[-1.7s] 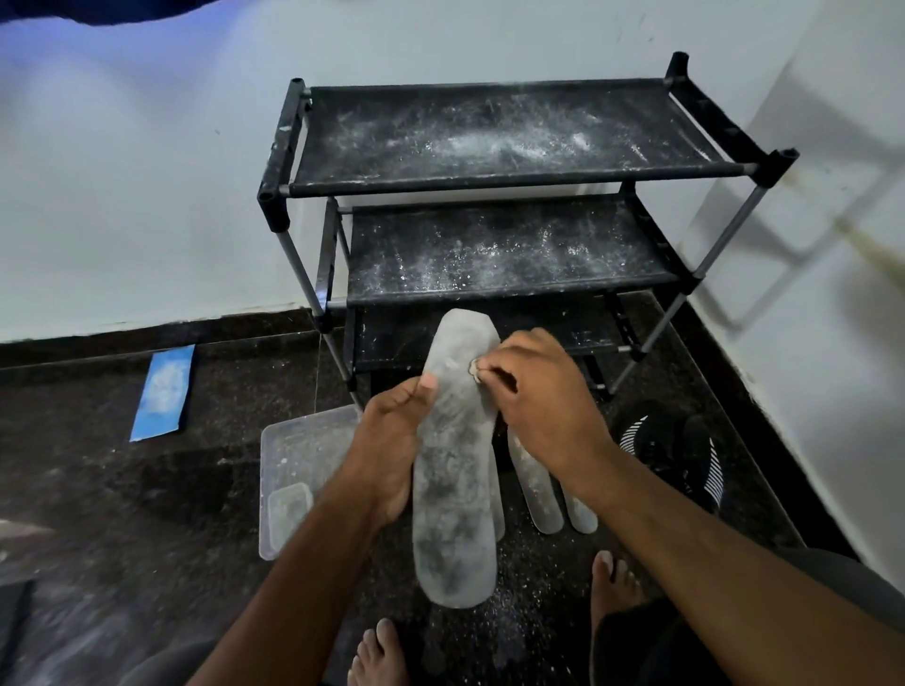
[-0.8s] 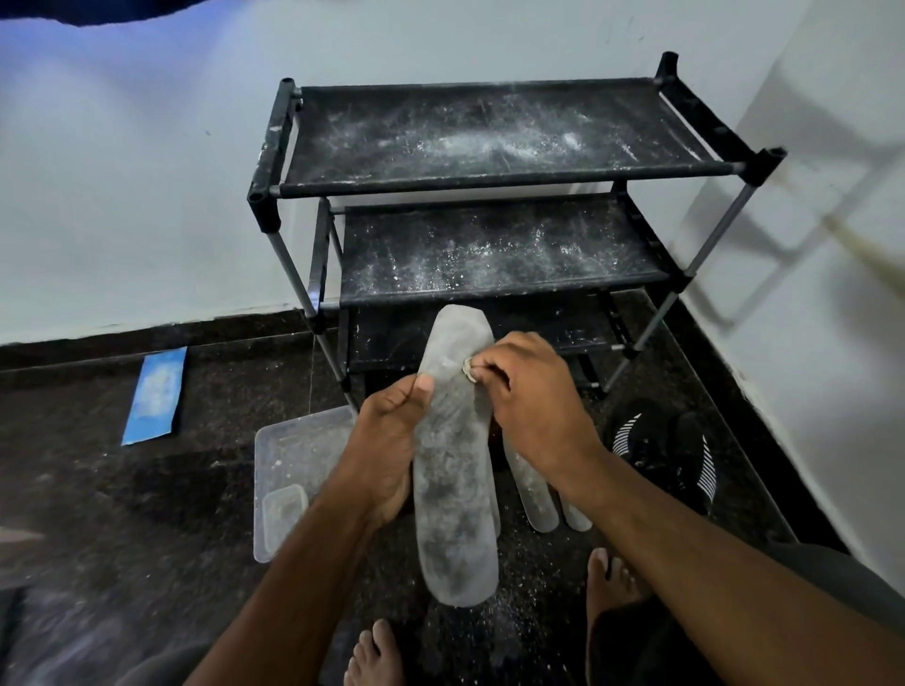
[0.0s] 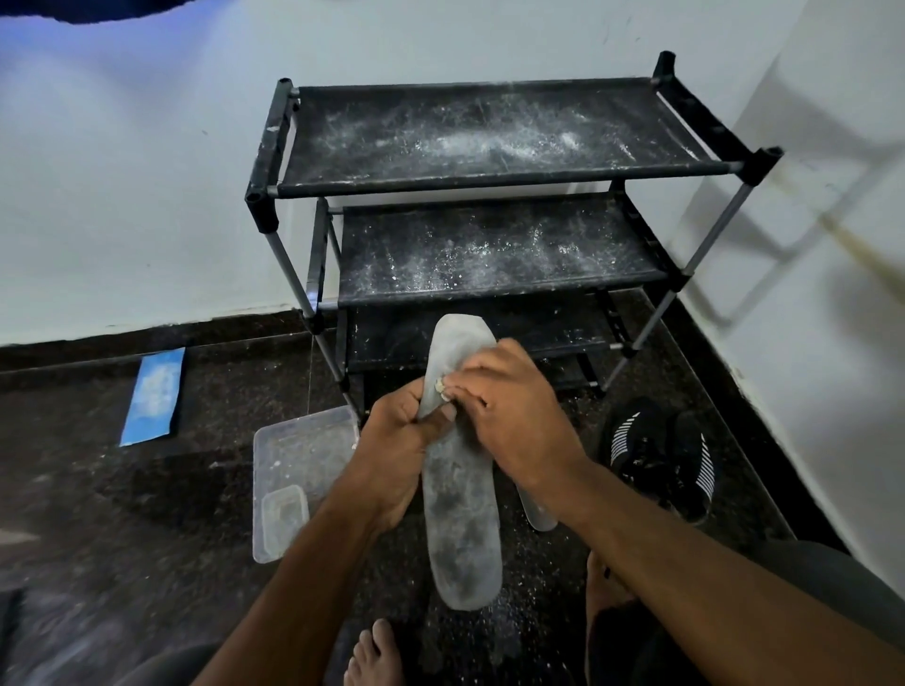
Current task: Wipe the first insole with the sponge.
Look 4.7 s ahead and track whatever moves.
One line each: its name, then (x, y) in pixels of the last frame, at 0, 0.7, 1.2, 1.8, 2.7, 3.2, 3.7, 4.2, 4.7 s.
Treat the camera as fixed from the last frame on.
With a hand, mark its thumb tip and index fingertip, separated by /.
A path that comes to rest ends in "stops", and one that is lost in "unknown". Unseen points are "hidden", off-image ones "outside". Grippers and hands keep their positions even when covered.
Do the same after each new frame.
grey insole with dark stains: (461, 464) (462, 482) (456, 476) (455, 470) (448, 471) (433, 447) (432, 456) (466, 482) (475, 506)
small off-white sponge: (444, 389) (469, 365) (445, 387) (463, 369) (467, 376) (449, 402) (455, 399) (478, 366) (447, 381)
left hand: (454, 406)/(472, 392) (464, 422)/(481, 406) (456, 421)/(475, 406) (454, 413)/(472, 391) (443, 411)/(462, 395) (419, 391)/(440, 376) (422, 398)/(443, 383) (452, 412)/(464, 387) (459, 426)/(480, 409)
right hand: (452, 392)/(449, 396) (477, 365)/(474, 374) (452, 389)/(450, 393) (470, 366)/(464, 351) (479, 384)/(470, 388) (454, 402)/(448, 405) (456, 396)/(458, 403) (483, 368)/(477, 367) (453, 399)/(451, 395)

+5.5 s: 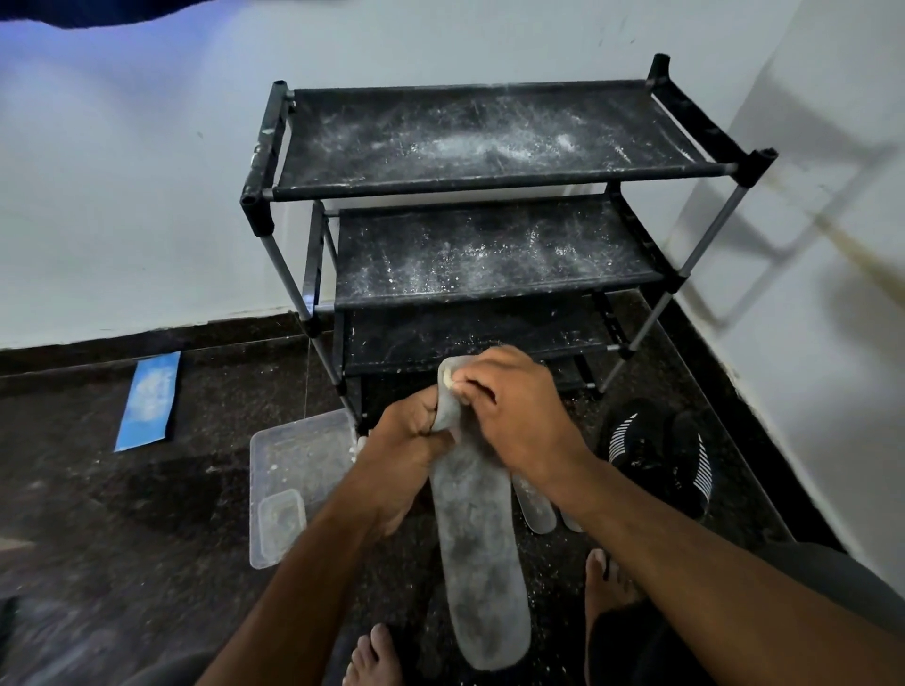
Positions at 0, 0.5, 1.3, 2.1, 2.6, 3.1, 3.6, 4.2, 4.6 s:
grey insole with dark stains: (475, 513) (481, 511) (470, 516) (467, 511) (465, 503) (471, 476) (473, 486) (471, 484) (476, 475)
small off-white sponge: (448, 378) (432, 403) (455, 372) (446, 379) (441, 377) (465, 361) (454, 371) stops
left hand: (462, 435)/(483, 410) (454, 432)/(473, 405) (455, 428)/(479, 423) (450, 427)/(474, 420) (448, 425)/(468, 425) (448, 419)/(471, 402) (450, 431)/(474, 406) (444, 421)/(468, 393) (451, 427)/(473, 403)
right hand: (459, 381)/(457, 385) (445, 402)/(441, 406) (465, 371)/(466, 384) (455, 382)/(455, 387) (453, 381)/(451, 386) (470, 363)/(468, 364) (465, 376)/(464, 382) stops

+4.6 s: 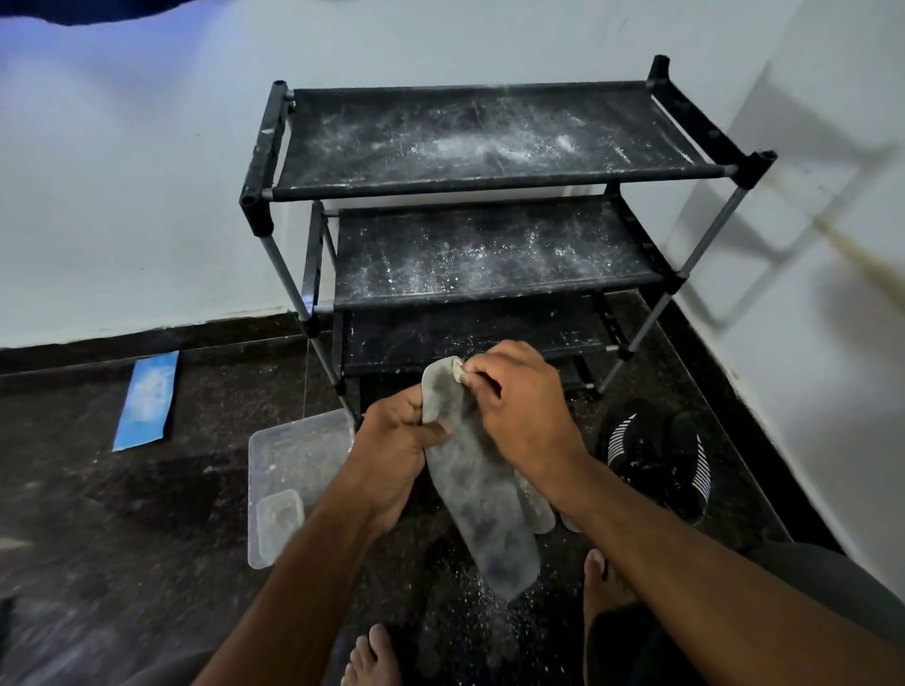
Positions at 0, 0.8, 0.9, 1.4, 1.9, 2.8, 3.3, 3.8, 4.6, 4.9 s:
grey insole with dark stains: (475, 475) (485, 485) (482, 475) (458, 473) (454, 448) (457, 449) (452, 451) (465, 444) (448, 430) (448, 435)
small off-white sponge: (458, 369) (447, 376) (439, 379) (413, 431) (453, 383) (439, 386) (415, 423) (433, 394) (408, 426) (412, 429)
left hand: (451, 427)/(473, 404) (452, 420)/(476, 403) (436, 387)/(469, 382) (408, 382)/(443, 383) (397, 376)/(437, 376) (413, 380)/(447, 380) (408, 379)/(443, 381) (418, 390)/(452, 382) (408, 366)/(456, 380) (411, 386)/(447, 385)
right hand: (469, 376)/(467, 379) (453, 379)/(453, 380) (447, 382)/(447, 383) (424, 427)/(423, 430) (455, 382)/(455, 384) (439, 391)/(442, 394) (422, 424)/(425, 425) (437, 391)/(442, 398) (413, 424)/(417, 430) (418, 428)/(420, 432)

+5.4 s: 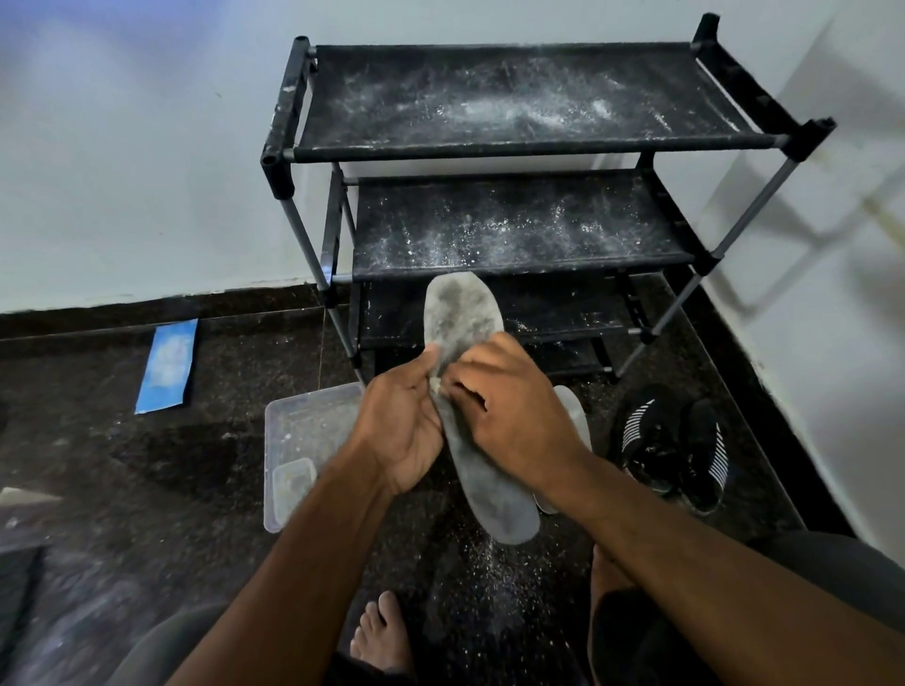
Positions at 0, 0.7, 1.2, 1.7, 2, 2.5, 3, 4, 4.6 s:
grey insole with dark stains: (472, 409) (475, 410) (460, 408) (485, 420) (486, 432) (483, 435) (471, 456) (482, 493) (476, 497)
small off-white sponge: (437, 385) (434, 389) (454, 379) (483, 352) (471, 360) (473, 353) (482, 353) (491, 337) (461, 363)
left hand: (437, 352)/(473, 357) (440, 356)/(472, 359) (422, 353)/(459, 350) (450, 366)/(479, 358) (457, 372)/(487, 372) (457, 372)/(489, 367) (455, 366)/(480, 362) (487, 398)/(509, 395) (483, 403)/(498, 412)
right hand: (441, 385)/(446, 390) (438, 386)/(446, 395) (459, 381)/(464, 383) (490, 350)/(489, 356) (482, 356)/(481, 362) (481, 352)/(480, 358) (482, 354)/(480, 354) (492, 341)/(492, 341) (471, 360)/(470, 370)

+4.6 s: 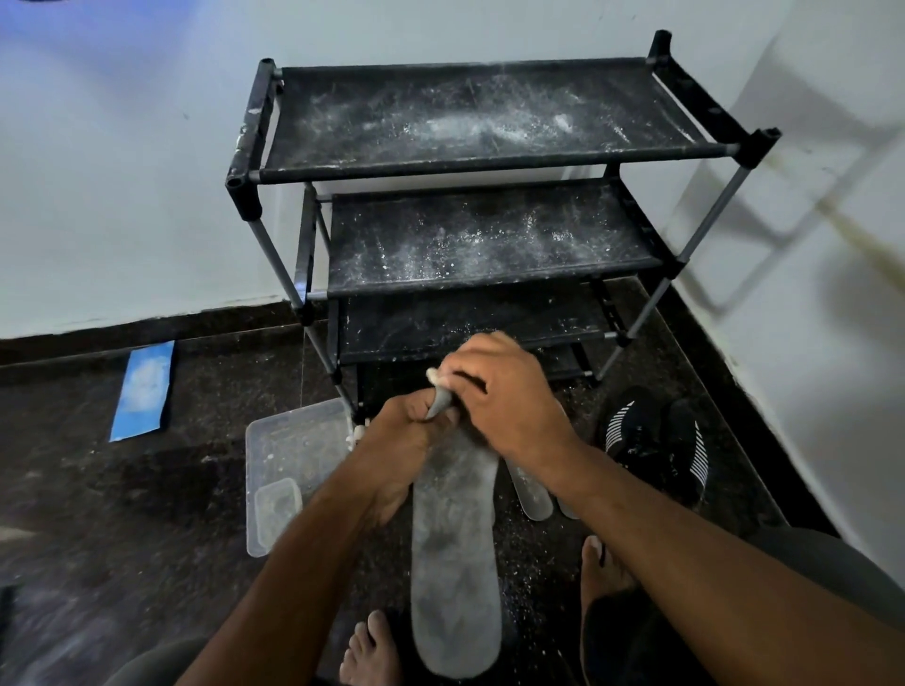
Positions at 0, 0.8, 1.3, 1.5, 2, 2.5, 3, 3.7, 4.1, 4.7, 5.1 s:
grey insole with dark stains: (455, 509) (451, 504) (450, 496) (444, 502) (445, 500) (464, 464) (464, 465) (462, 486) (459, 484) (430, 470) (430, 442)
small off-white sponge: (434, 376) (444, 366) (439, 361) (429, 376) (422, 391) (424, 378) (410, 406) (416, 387) (412, 391) (445, 384) (444, 388)
left hand: (458, 415)/(474, 423) (455, 412)/(476, 412) (449, 406)/(466, 412) (450, 412)/(465, 418) (449, 409)/(463, 413) (413, 364)/(463, 372) (416, 367)/(459, 376) (424, 381)/(460, 381) (419, 379)/(459, 381) (377, 350)/(426, 365) (403, 358)/(433, 367)
right hand: (444, 373)/(444, 382) (452, 368)/(449, 379) (445, 366)/(447, 366) (438, 379)/(438, 383) (434, 383)/(432, 390) (432, 377)/(433, 383) (417, 401)/(423, 414) (424, 386)/(424, 398) (421, 386)/(421, 398) (446, 384)/(445, 379) (443, 386)/(444, 382)

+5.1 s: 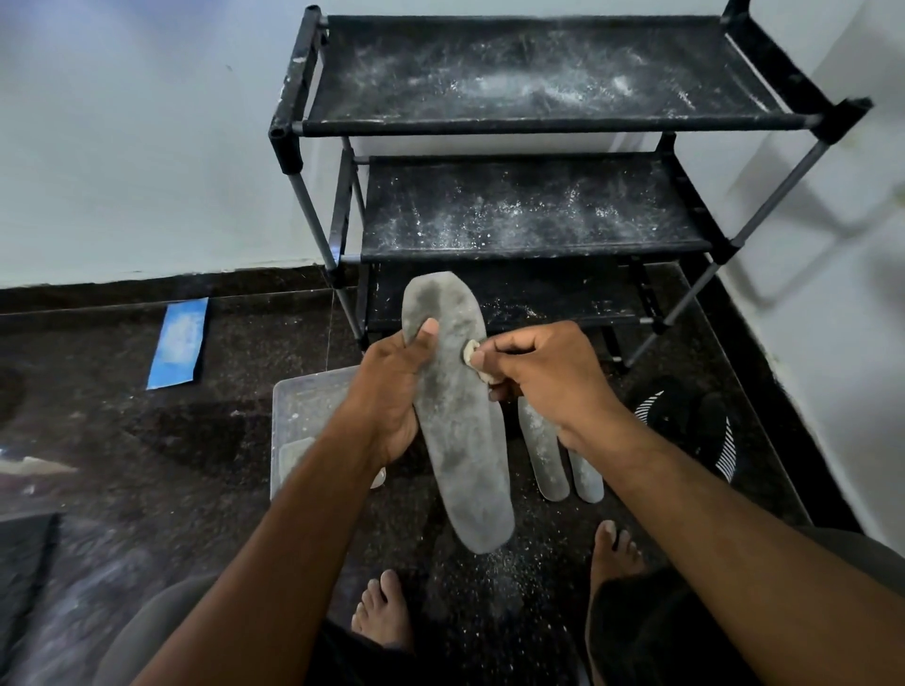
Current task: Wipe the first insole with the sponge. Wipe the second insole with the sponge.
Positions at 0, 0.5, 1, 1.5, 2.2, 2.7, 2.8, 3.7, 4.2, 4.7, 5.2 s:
grey insole with dark stains: (458, 412) (459, 371) (451, 366) (461, 373) (456, 373) (465, 410) (470, 432) (438, 449) stops
small off-white sponge: (477, 358) (483, 334) (474, 329) (438, 374) (436, 420) (484, 398) (486, 421) (445, 447) (507, 431) (506, 441) (507, 421)
left hand: (436, 324)/(466, 337) (466, 344)/(484, 354) (453, 339)/(474, 350) (447, 327)/(482, 340) (439, 333)/(475, 343) (435, 366)/(463, 385) (435, 396)/(450, 413) (422, 442)/(428, 445) (457, 426)/(461, 422) (472, 433)/(483, 436) (469, 412)/(479, 411)
right hand: (476, 356)/(476, 352) (485, 334)/(482, 335) (477, 333)/(476, 338) (444, 379)/(448, 385) (439, 421)/(439, 417) (480, 395)/(483, 400) (482, 418)/(489, 429) (445, 443)/(445, 453) (507, 429)/(506, 426) (498, 436)/(509, 441) (502, 423)/(505, 422)

